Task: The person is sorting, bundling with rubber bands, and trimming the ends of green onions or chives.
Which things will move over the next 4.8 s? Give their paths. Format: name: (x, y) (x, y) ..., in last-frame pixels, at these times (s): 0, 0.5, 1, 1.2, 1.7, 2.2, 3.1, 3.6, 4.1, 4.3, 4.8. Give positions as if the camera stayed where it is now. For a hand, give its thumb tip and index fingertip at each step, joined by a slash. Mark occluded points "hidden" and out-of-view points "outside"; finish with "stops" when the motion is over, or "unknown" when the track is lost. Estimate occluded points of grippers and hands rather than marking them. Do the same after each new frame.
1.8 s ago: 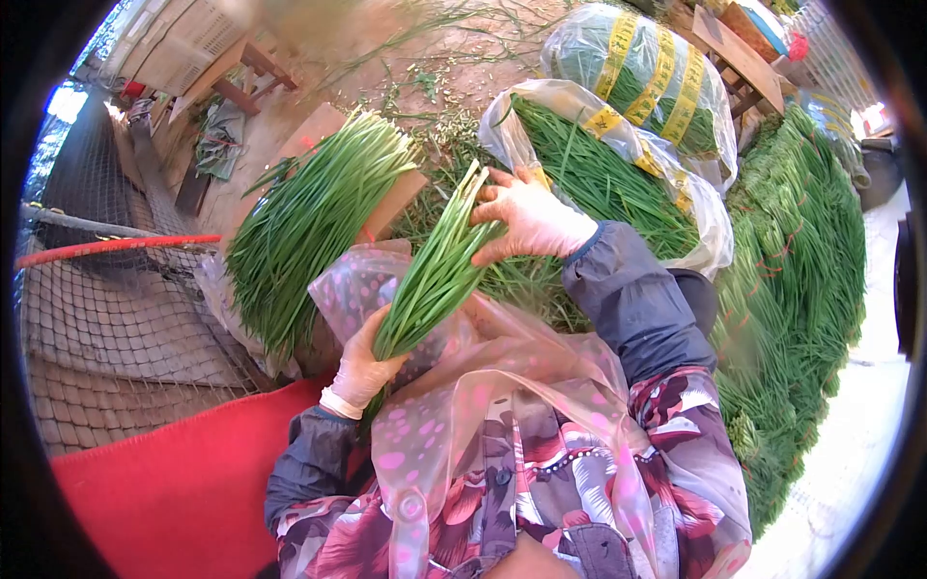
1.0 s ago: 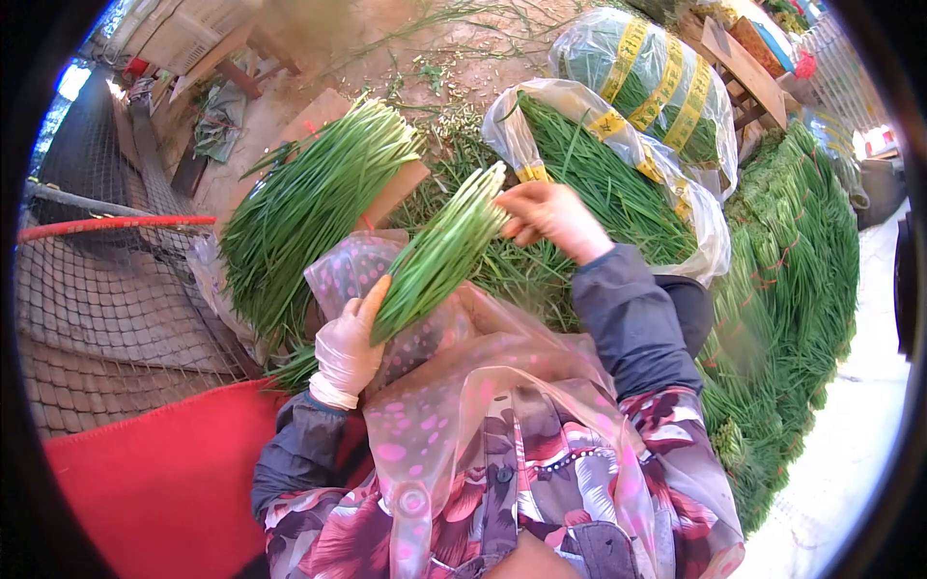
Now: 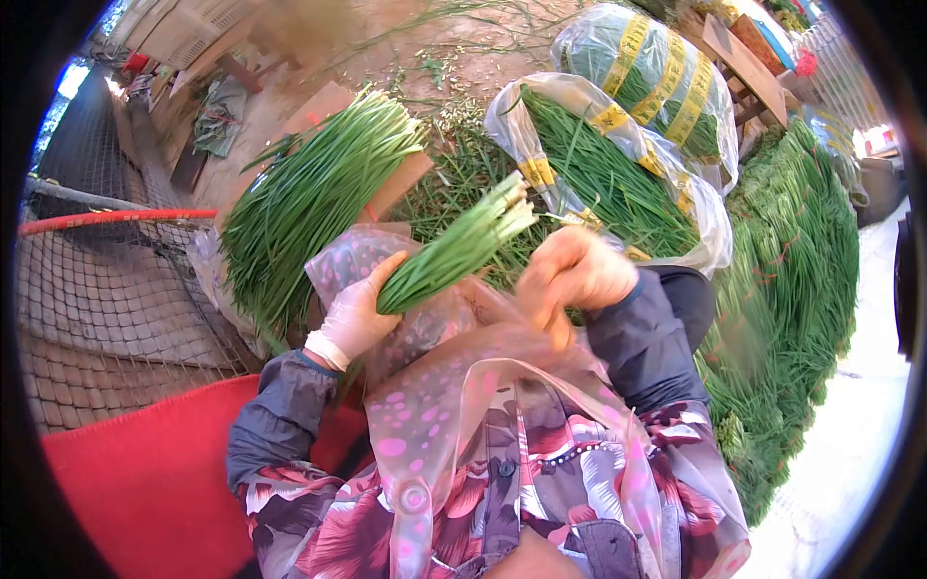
small bunch of chives: (439, 263) (445, 246) (451, 246) (453, 252) (429, 255) (476, 228) (421, 234) (429, 241) (435, 247) stops
left hand: (397, 308)/(402, 252) (421, 318)/(408, 258) (397, 313)/(413, 257) (385, 314)/(408, 258) (405, 328)/(413, 312) (437, 333)/(430, 298) (389, 292)/(413, 307) (424, 326)/(414, 293) (400, 330)/(393, 279) stops
right hand: (515, 285)/(509, 296) (551, 287)/(545, 297) (502, 228)/(499, 203) (506, 238)/(501, 224) (551, 192)/(558, 196) (503, 213)/(494, 228) (650, 120)/(637, 117) (465, 197)/(483, 209) (484, 208)/(496, 210) (526, 197)/(529, 197) (473, 228)/(477, 213)

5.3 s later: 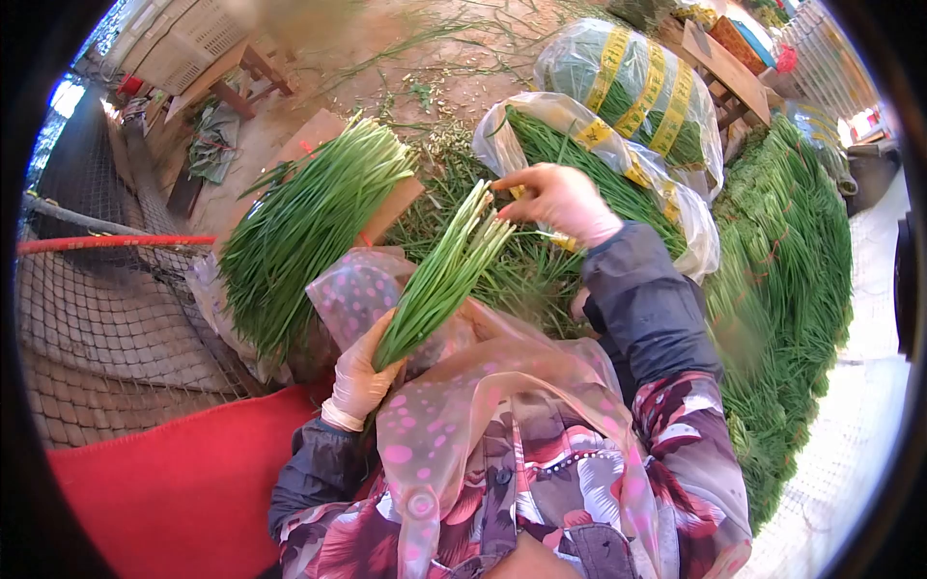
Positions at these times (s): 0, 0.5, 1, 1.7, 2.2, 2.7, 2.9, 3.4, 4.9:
small bunch of chives: (435, 289) (428, 310) (412, 304) (413, 284) (437, 296) (428, 291) (416, 281) (413, 290) hidden
left hand: (401, 358)/(388, 310) (397, 374)/(391, 323) (391, 377)/(390, 347) (411, 354)/(397, 315) (413, 367)/(404, 322) (395, 341)/(406, 368) (385, 330)/(404, 367) (399, 367)/(402, 351) (341, 190)/(316, 152)
right hand: (499, 222)/(499, 192) (492, 248)/(494, 238) (533, 275)/(560, 273) (491, 253)/(493, 234) (468, 220)/(470, 203) (531, 216)/(535, 216) (570, 186)/(563, 183) (550, 195)/(540, 202) (358, 112)/(366, 99)

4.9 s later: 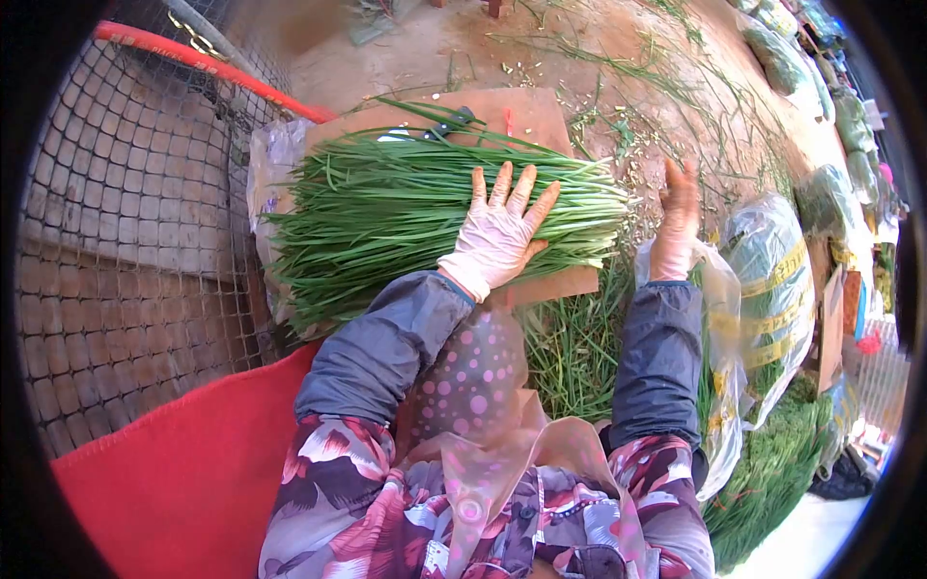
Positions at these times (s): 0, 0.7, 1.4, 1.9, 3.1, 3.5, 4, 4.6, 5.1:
large bundle of chives: (435, 214) (444, 207) (444, 207) (444, 207) (444, 207) (444, 207) (443, 208) (439, 233) (436, 249)
red tie band: (508, 123) (508, 123) (508, 123) (508, 123) (516, 249) (530, 250) (510, 241) (523, 257) (518, 264)
left hand: (541, 245)/(558, 186) (551, 256)/(545, 209) (539, 252)/(558, 184) (492, 255)/(531, 175) (530, 265)/(531, 256) (544, 280)/(559, 229) (512, 250)/(522, 171) (539, 202)/(538, 193) (534, 190)/(546, 174)
right hand: (631, 185)/(639, 166) (386, 178)/(413, 170) (636, 322)/(632, 315) (527, 301)/(522, 294) (545, 266)/(551, 253) (530, 269)/(536, 264) (539, 232)/(539, 224) (545, 263)/(551, 260) (530, 272)/(534, 262)

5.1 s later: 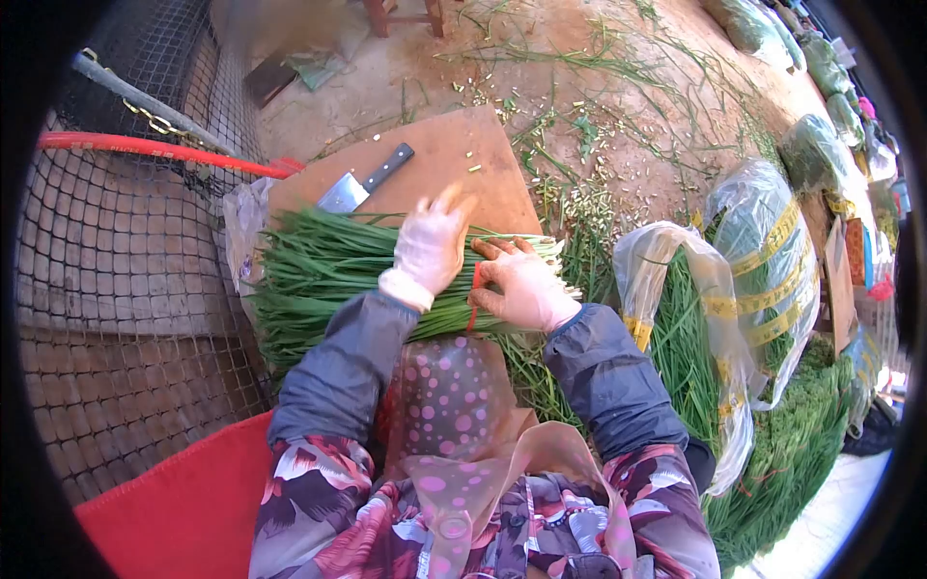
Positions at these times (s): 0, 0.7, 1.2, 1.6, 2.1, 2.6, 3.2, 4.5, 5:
large bundle of chives: (406, 282) (410, 293) (412, 295) (402, 294) (404, 297) (404, 299) (427, 293) (404, 280) (409, 296)
red tie band: (475, 289) (471, 292) (473, 292) (463, 287) (466, 290) (467, 296) hidden (444, 319) (435, 212)
left hand: (466, 218)/(476, 199) (437, 238)/(423, 232) (448, 245)/(443, 235) (452, 241)/(450, 223) (452, 250)/(455, 246) (440, 260)/(452, 253) (456, 250)/(457, 247) (389, 164)/(390, 165) (443, 222)/(431, 219)
right hand: (474, 301)/(480, 289) (475, 297)/(482, 281) (474, 307)/(480, 300) (456, 276)/(458, 280) (454, 274)/(462, 274) (454, 271)/(468, 271) (461, 271)/(473, 272) (446, 305)/(465, 238) (479, 182)/(466, 170)

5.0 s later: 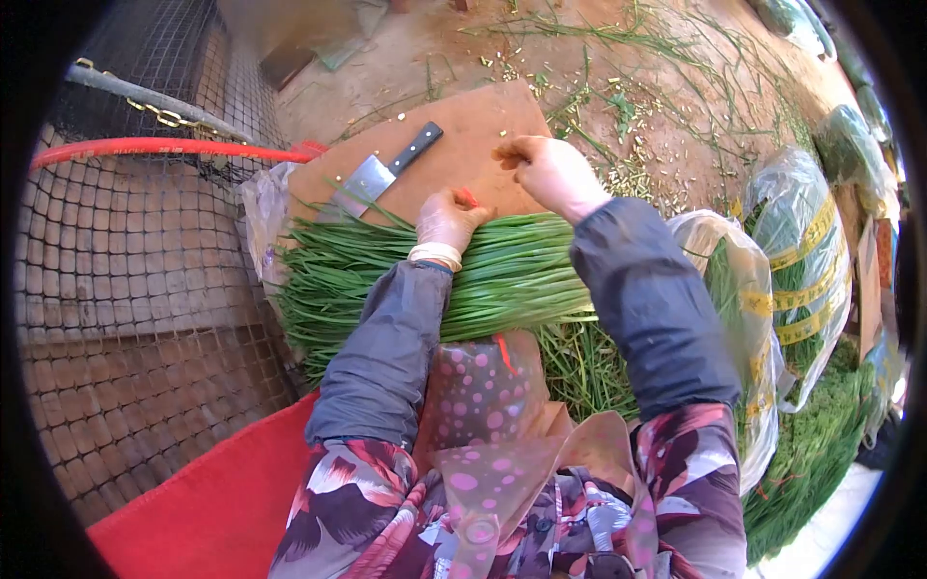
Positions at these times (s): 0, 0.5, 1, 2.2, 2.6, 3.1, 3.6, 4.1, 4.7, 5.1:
red tie band: (469, 200) (476, 200) (480, 227) (473, 314) (488, 275) (487, 280) (488, 282) (490, 277) (480, 253) (486, 297)
left hand: (477, 208)/(464, 204) (490, 211)/(479, 208) (479, 205)/(477, 206) (486, 209)/(476, 208) (471, 216)/(469, 215) (475, 227)/(474, 226) (477, 224)/(478, 227) (489, 244)/(477, 242) (481, 327)/(456, 238) (446, 288)/(453, 251)
right hand: (518, 167)/(502, 154) (484, 210)/(490, 198) (532, 178)/(544, 165) (474, 288)/(473, 295) (474, 240)/(479, 253) (475, 243)/(480, 255) (476, 243)/(479, 257) (515, 295)/(493, 216) (500, 304)/(485, 287) (509, 246)/(511, 235)

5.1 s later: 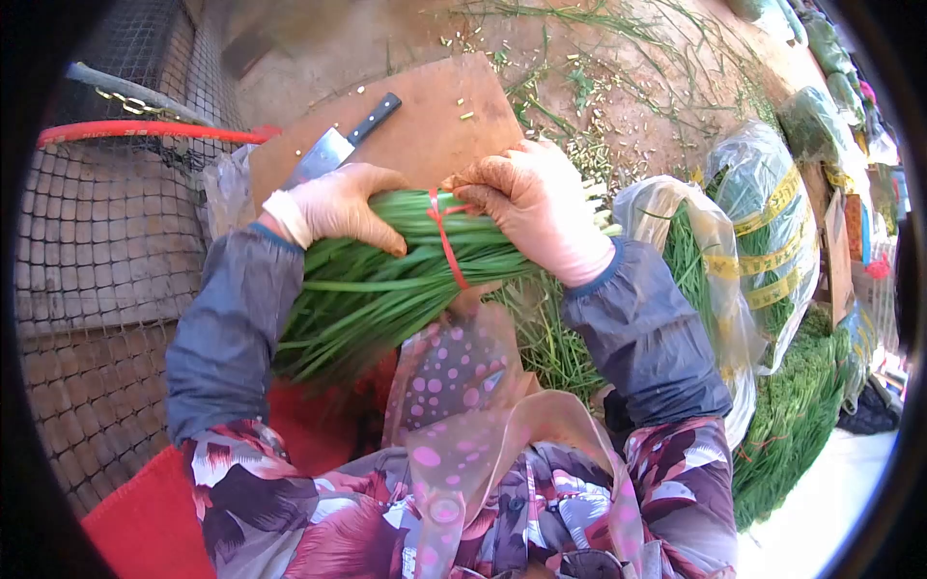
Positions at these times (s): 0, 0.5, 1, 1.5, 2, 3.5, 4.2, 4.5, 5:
large bundle of chives: (398, 258) (392, 250) (380, 260) (396, 253) (408, 229) (414, 239) (405, 246) (394, 242) (405, 231)
red tie band: (445, 239) (446, 237) (445, 237) (453, 244) (452, 226) hidden (425, 211) stops
black-handled cleaver: (340, 143) (340, 143) (340, 143) (340, 143) (340, 143) (632, 232) (560, 227) (526, 178) (521, 178)
left hand: (405, 242)/(412, 209) (440, 293)/(419, 179) (463, 274)/(434, 201) (448, 288)/(432, 180) (421, 269)/(402, 179) (511, 261)/(500, 157) (505, 233)/(490, 183) (499, 222)/(491, 182) (509, 234)/(497, 181)
right hand: (466, 193)/(469, 184) (474, 200)/(480, 164) (428, 180)/(426, 194) (480, 287)/(472, 198) (525, 233)/(536, 136) (623, 309)/(630, 264) (586, 290)/(588, 271) (548, 237)/(551, 239) (538, 235)/(540, 236)

